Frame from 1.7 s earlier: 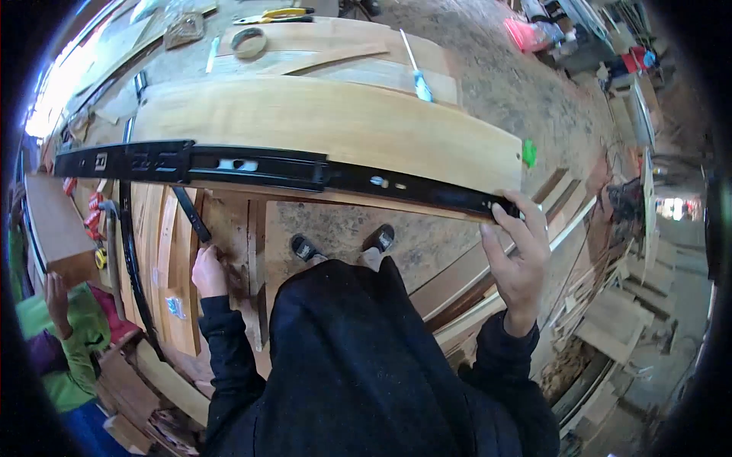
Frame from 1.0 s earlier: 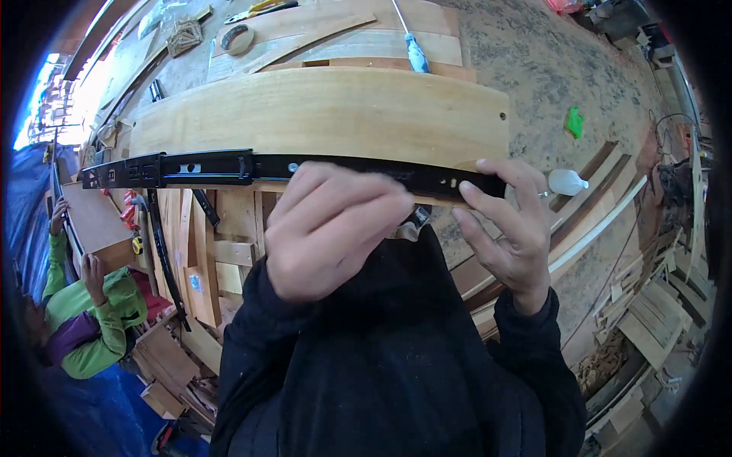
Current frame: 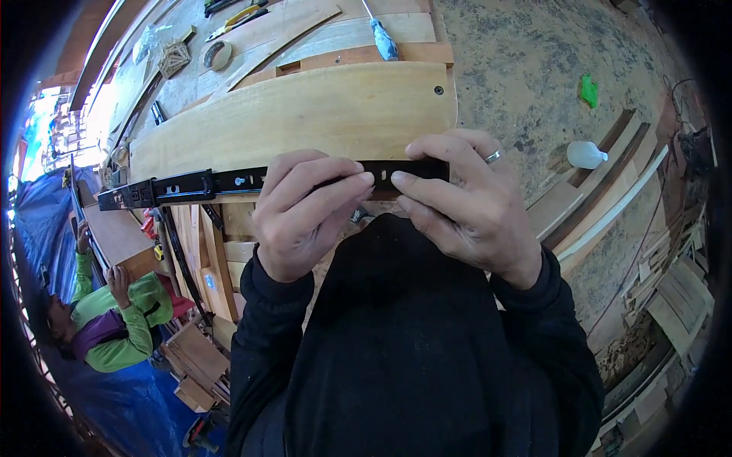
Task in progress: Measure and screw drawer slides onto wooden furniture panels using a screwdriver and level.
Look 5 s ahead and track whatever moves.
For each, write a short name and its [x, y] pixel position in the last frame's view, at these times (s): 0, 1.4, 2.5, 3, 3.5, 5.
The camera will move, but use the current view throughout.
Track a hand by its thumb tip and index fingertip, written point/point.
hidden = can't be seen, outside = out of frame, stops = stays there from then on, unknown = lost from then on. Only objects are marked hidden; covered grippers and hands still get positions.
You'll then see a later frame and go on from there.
blue-handled screwdriver: [375, 22] [375, 22] [376, 28] hidden [675, 280] [213, 221]
left hand: [360, 189]/[367, 173] [362, 187]/[350, 161] [361, 211]/[350, 176] [352, 194]/[346, 159] [363, 188]/[350, 160] [371, 181]/[355, 157]
right hand: [412, 203]/[407, 181] [415, 181]/[398, 166] [412, 35]/[386, 35] unknown

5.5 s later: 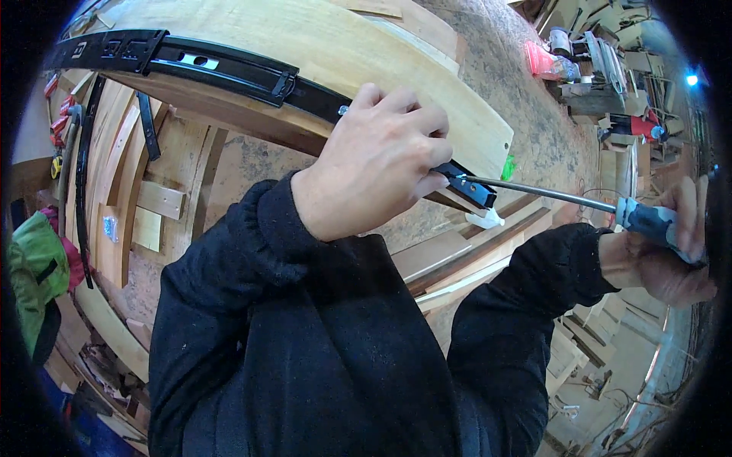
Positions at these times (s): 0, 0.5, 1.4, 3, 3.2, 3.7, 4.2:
blue-handled screwdriver: [604, 207] [607, 216] [604, 222] [604, 191] [598, 215] [598, 209] hidden

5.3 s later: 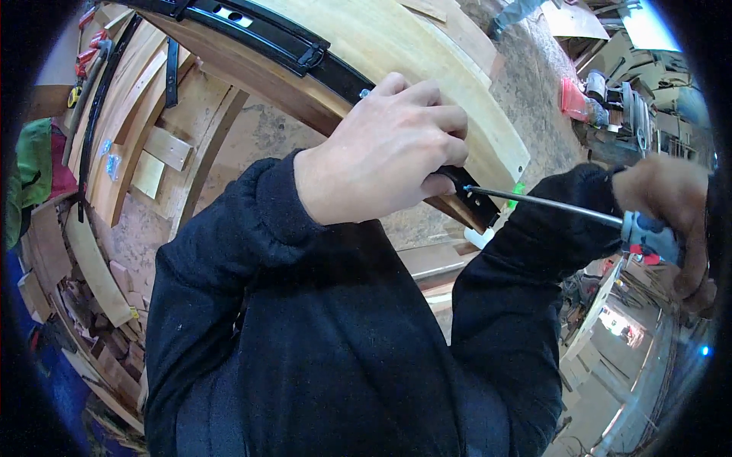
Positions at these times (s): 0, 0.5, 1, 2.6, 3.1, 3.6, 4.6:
blue-handled screwdriver: hidden [596, 269] [607, 227] [596, 112] [628, 187] hidden [677, 184]
left hand: [437, 180]/[446, 156] [434, 186]/[454, 160] [346, 113]/[376, 71] [352, 100]/[357, 68] [356, 105]/[360, 73] unknown

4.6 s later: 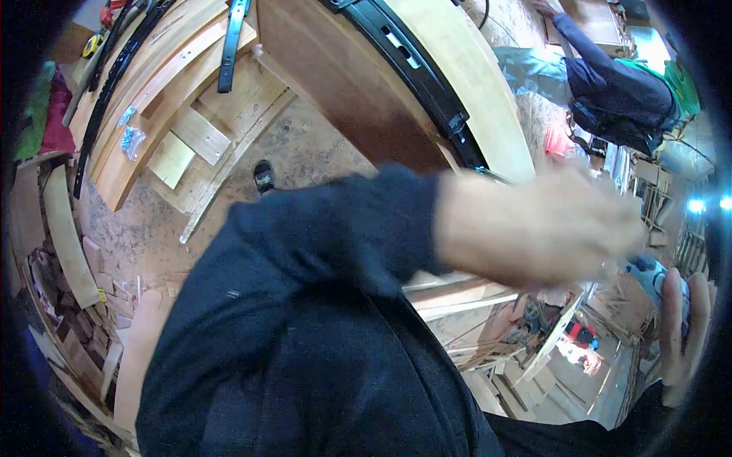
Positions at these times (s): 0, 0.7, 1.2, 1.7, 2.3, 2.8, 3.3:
blue-handled screwdriver: [640, 266] [618, 240] [607, 222] [603, 252] [601, 235] [587, 235] [584, 251]
left hand: [588, 257]/[592, 231] [451, 167]/[466, 137] [438, 170]/[461, 144] [447, 158]/[464, 138] [443, 163]/[461, 145] [438, 158]/[460, 138] [443, 169]/[464, 151]
right hand: [680, 331]/[684, 288] [472, 77]/[508, 46] unknown

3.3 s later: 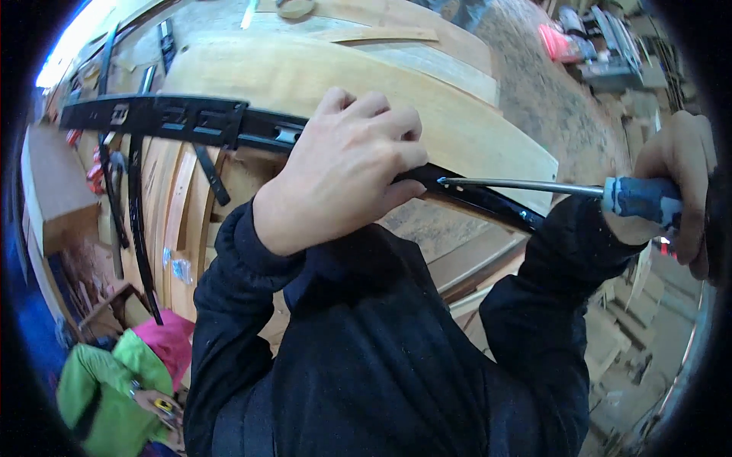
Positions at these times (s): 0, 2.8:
blue-handled screwdriver: [595, 191] [604, 222]

